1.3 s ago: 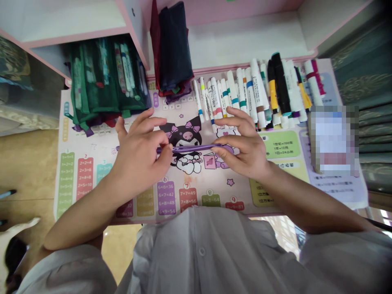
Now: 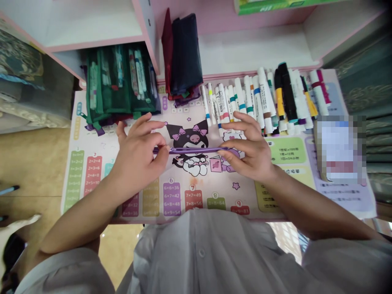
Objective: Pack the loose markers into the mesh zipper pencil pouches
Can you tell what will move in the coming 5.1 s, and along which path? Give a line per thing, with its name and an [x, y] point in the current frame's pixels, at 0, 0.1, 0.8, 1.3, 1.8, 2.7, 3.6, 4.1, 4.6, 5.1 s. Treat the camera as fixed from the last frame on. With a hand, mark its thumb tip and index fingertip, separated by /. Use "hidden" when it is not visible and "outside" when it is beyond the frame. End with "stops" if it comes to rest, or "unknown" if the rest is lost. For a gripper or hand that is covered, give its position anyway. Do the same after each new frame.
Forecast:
purple mesh zipper pouch: [195, 151] [194, 151] [189, 152] [187, 152] [185, 152] [183, 151] [182, 152] [180, 152] [180, 152] [180, 168]
left hand: [165, 146]/[163, 154] [164, 146]/[162, 154] [159, 147]/[157, 156] [154, 148]/[152, 157] [148, 149]/[147, 157] [139, 150]/[137, 157] [128, 148]/[125, 155] [124, 147]/[121, 153] unknown

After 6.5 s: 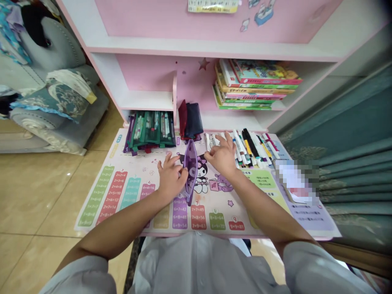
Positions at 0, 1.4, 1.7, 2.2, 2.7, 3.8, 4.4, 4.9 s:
thin white marker with yellow band: [208, 142] hidden hidden [202, 146] [185, 163] hidden [183, 159] [183, 159]
right hand: [208, 153]/[210, 157] [208, 150]/[211, 150] [207, 150]/[209, 149] [205, 155]/[207, 160] [186, 169]/[188, 173] [217, 150]/[222, 149] [214, 149]/[218, 148] [189, 167]/[192, 171]

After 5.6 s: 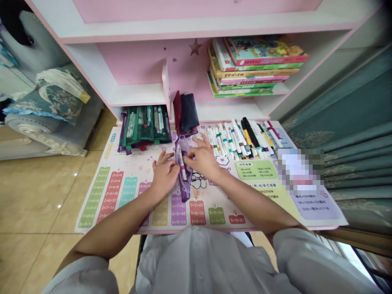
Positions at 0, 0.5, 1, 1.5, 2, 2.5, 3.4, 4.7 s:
thin white marker with blue band: [206, 141] [205, 140] [189, 146] [182, 159] [183, 165] [184, 165] hidden hidden
white marker with printed barrel: hidden hidden hidden hidden [210, 135] [209, 137] [184, 157] [183, 161]
right hand: [186, 157]/[188, 159] [203, 145]/[208, 143] [191, 153]/[194, 157] [182, 161]/[184, 164] [203, 141]/[205, 142] [207, 145]/[211, 143] [181, 162]/[185, 166] [203, 147]/[207, 144]

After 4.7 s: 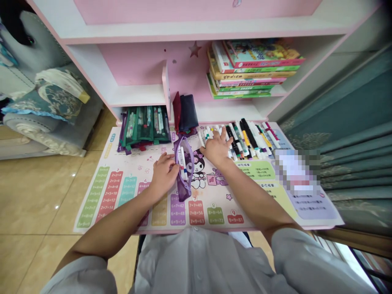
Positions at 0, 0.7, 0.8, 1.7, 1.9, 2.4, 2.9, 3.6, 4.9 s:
slim white marker: [202, 140] [183, 158] [183, 158] [183, 162] [183, 162] [183, 162] hidden hidden hidden
white marker with teal band: hidden hidden hidden [198, 140] [198, 140] [200, 141] [187, 158] [184, 159] [184, 159]
white marker with cyan band: hidden hidden hidden hidden hidden hidden hidden [201, 135] [192, 150]
right hand: [203, 147]/[206, 145] [183, 164]/[189, 168] [182, 164]/[187, 168] [195, 147]/[200, 147] [196, 148]/[200, 145] [198, 148]/[202, 146] [186, 162]/[190, 167] [194, 149]/[196, 152] [196, 159]/[200, 164]

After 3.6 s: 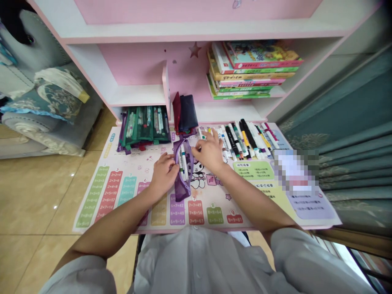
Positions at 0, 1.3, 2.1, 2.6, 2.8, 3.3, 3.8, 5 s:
white marker with cyan band: [201, 136] [192, 149] [184, 161] [184, 163] stops
white marker with green band: hidden hidden [203, 140] [203, 140] [203, 140] [203, 140] [185, 158] [184, 160]
right hand: [194, 149]/[195, 152] [195, 159]/[200, 164] [184, 170]/[186, 171] [187, 161]/[189, 164] [202, 148]/[204, 147] [203, 148]/[206, 147] [189, 166]/[194, 172] [203, 155]/[195, 153]

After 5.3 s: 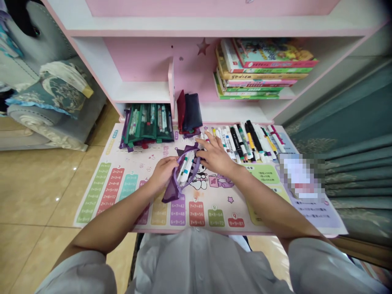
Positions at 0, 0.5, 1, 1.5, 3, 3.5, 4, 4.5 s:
purple mesh zipper pouch: [183, 173] [183, 173] [193, 173] [200, 167] [197, 170] [198, 171] [199, 170] [195, 172]
white marker with cyan band: [186, 167] [188, 173] [194, 174] [204, 169] hidden hidden hidden hidden
white marker with green band: [187, 163] [190, 166] [195, 168] [196, 164] hidden hidden hidden hidden
left hand: [177, 165]/[174, 168] [180, 165]/[175, 169] [174, 190]/[170, 176] [177, 171]/[174, 171] stops
right hand: [203, 159]/[197, 158] [205, 161]/[203, 164] [217, 165]/[219, 171] [221, 169]/[224, 172] unknown

